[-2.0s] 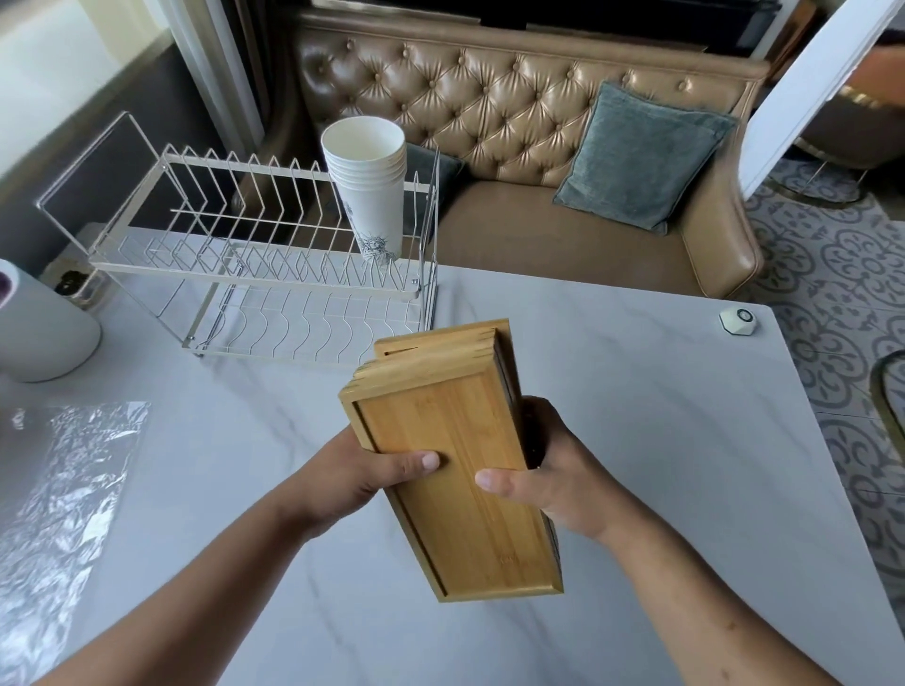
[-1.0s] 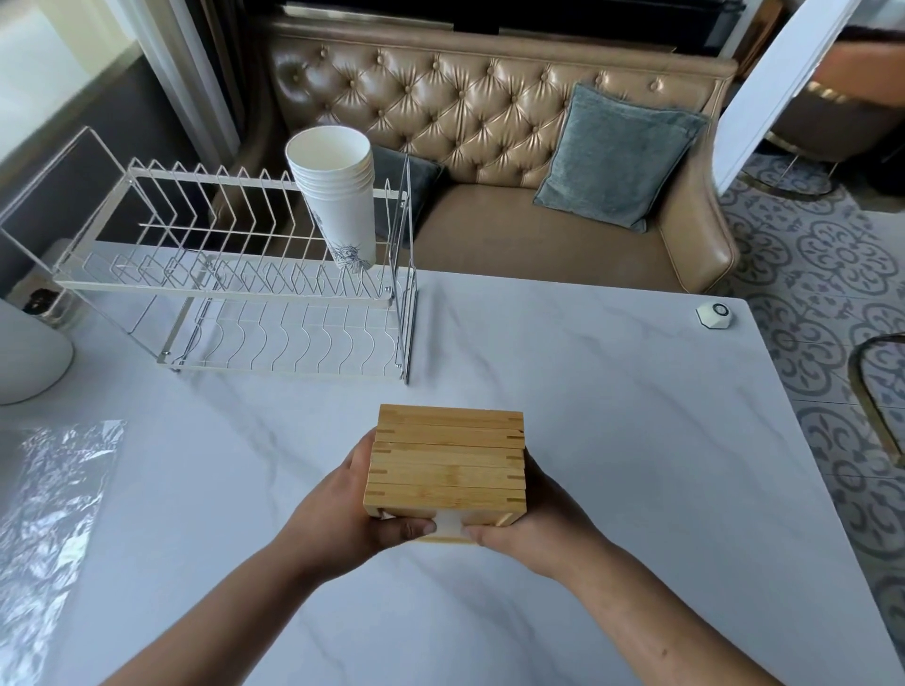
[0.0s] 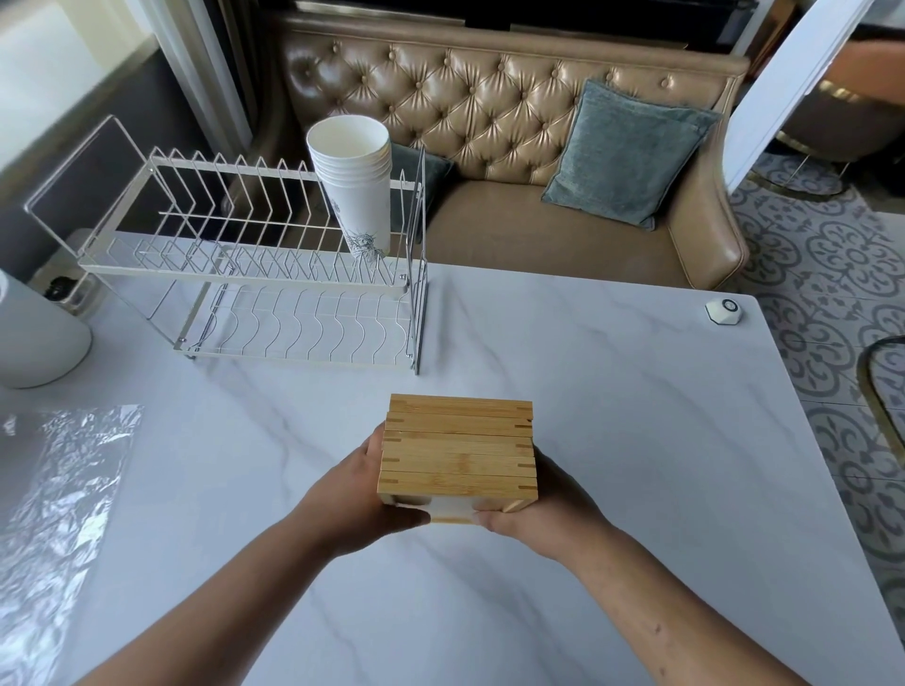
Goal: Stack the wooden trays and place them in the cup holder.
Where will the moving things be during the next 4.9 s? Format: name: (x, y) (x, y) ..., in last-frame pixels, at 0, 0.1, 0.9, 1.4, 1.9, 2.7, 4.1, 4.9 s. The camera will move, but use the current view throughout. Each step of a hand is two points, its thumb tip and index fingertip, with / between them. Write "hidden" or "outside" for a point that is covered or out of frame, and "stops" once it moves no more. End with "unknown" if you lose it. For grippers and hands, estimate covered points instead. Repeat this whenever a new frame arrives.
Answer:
stack of wooden trays: (458, 457) (458, 458) (469, 489) (464, 483) (459, 477) (322, 402) (342, 308) (340, 308)
left hand: (426, 518)/(424, 441) (425, 514)/(422, 441) (446, 465)/(467, 472) (445, 461)/(463, 467) (440, 495)/(460, 496) (282, 438)/(306, 441) (313, 321)/(322, 331) (296, 333)/(306, 334)
right hand: (476, 514)/(487, 448) (473, 513)/(486, 450) (491, 476)/(478, 479) (493, 455)/(477, 460) (475, 510)/(469, 500) (329, 436)/(333, 429) (338, 317)/(347, 331) (355, 338)/(355, 341)

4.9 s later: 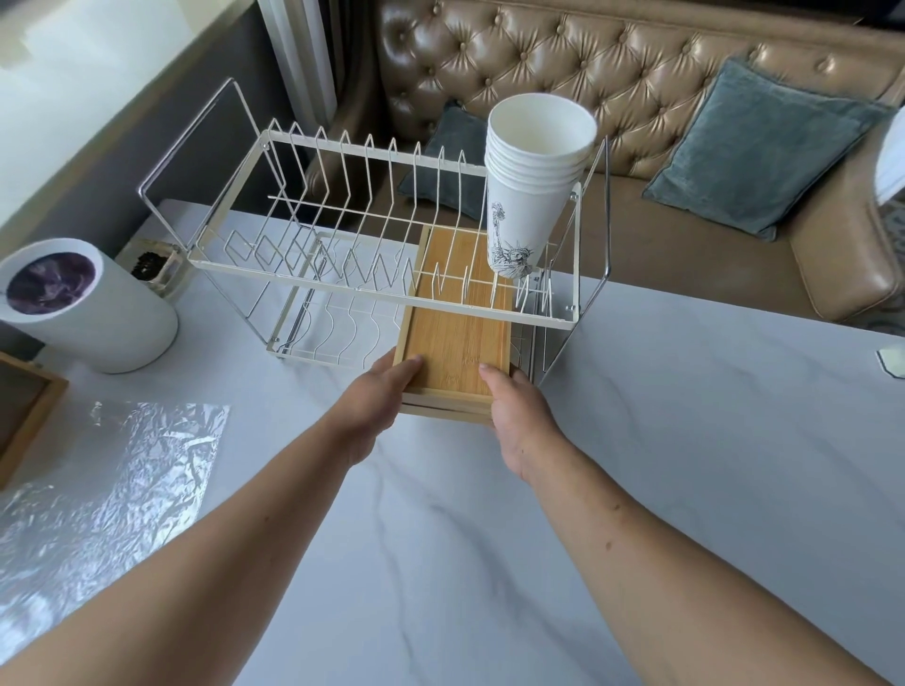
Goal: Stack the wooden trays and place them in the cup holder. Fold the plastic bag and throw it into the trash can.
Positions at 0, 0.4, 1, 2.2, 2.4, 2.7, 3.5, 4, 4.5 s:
clear plastic bag: (96, 502) (96, 502) (96, 502) (96, 502) (151, 527) (267, 556) (564, 609) (670, 615) (662, 612)
left hand: (417, 356)/(427, 356) (416, 371)/(398, 380) (445, 561)/(388, 497) (139, 640)/(97, 593) (180, 660)/(163, 599) (256, 671)/(258, 614) outside/(534, 598) outside/(643, 606) (635, 608)/(628, 620)
right hand: (481, 365)/(478, 367) (493, 388)/(504, 379) (611, 578)/(617, 500) (259, 634)/(264, 555) (218, 633)/(219, 556) (296, 639)/(279, 575) outside/(621, 677) outside/(779, 633) (787, 654)/(799, 660)

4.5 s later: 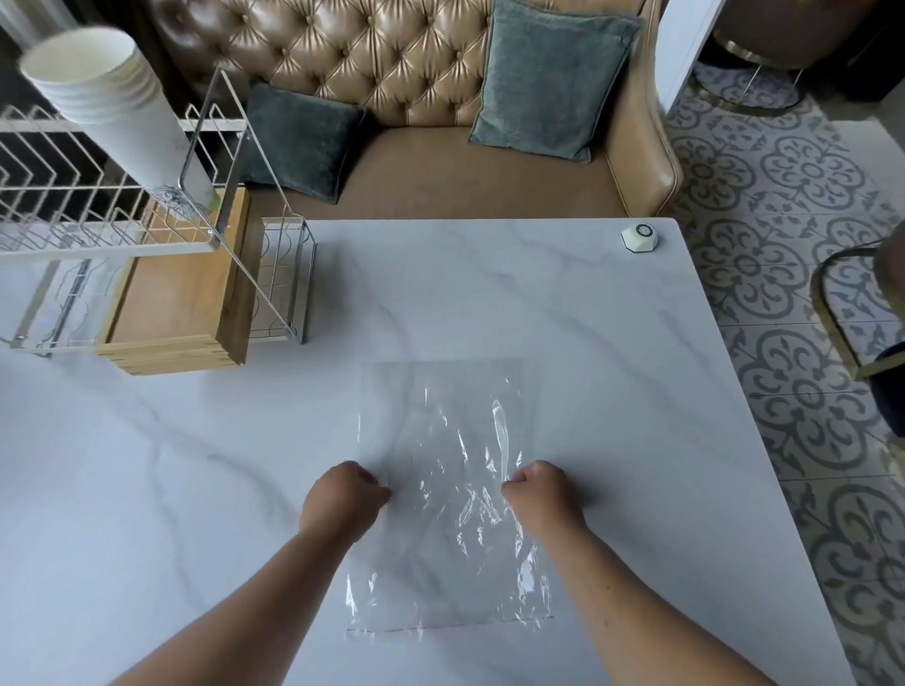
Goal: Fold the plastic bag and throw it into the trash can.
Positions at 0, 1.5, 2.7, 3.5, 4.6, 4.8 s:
clear plastic bag: (447, 495) (390, 420) (642, 445) (597, 478) (529, 465) (619, 468)
left hand: (388, 492)/(367, 501) (257, 363)/(244, 376) (643, 438)/(626, 437) (473, 422)/(516, 419) (489, 436)/(498, 449) (565, 466)/(589, 457)
right hand: (513, 493)/(515, 494) (528, 399)/(536, 360) (768, 450)/(748, 437) (746, 444)/(715, 469) (574, 490)/(585, 482) (684, 485)/(730, 485)

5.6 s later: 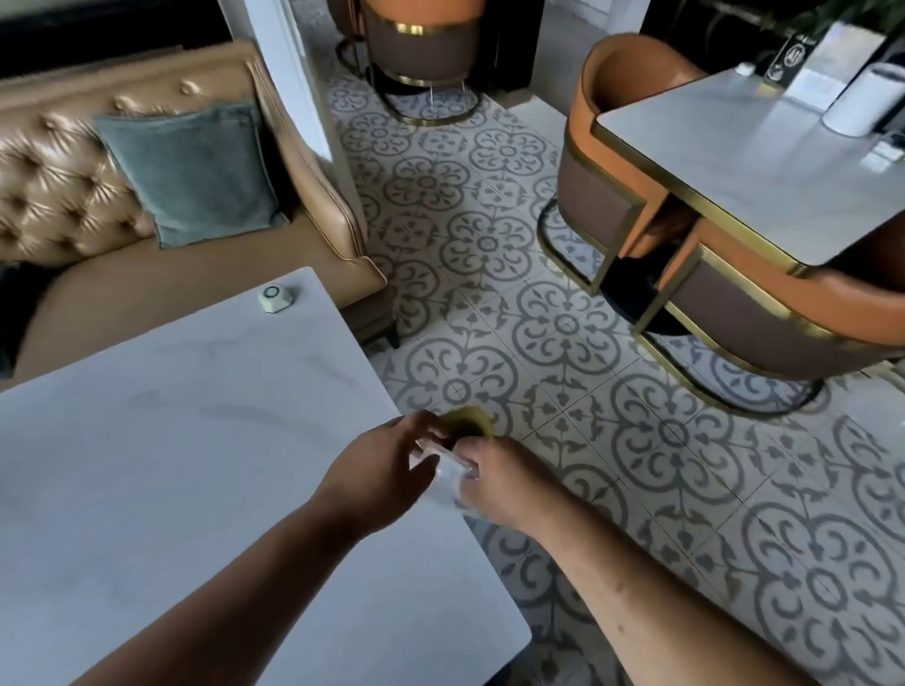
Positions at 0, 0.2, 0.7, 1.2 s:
clear plastic bag: (445, 460) (472, 439) (467, 441) (461, 446)
left hand: (435, 456)/(444, 433) (409, 456)/(404, 418) (409, 420)/(374, 383) (401, 406)/(368, 376)
right hand: (462, 477)/(457, 470) (495, 445)/(505, 449) (482, 444)/(479, 446) (466, 452)/(468, 455)

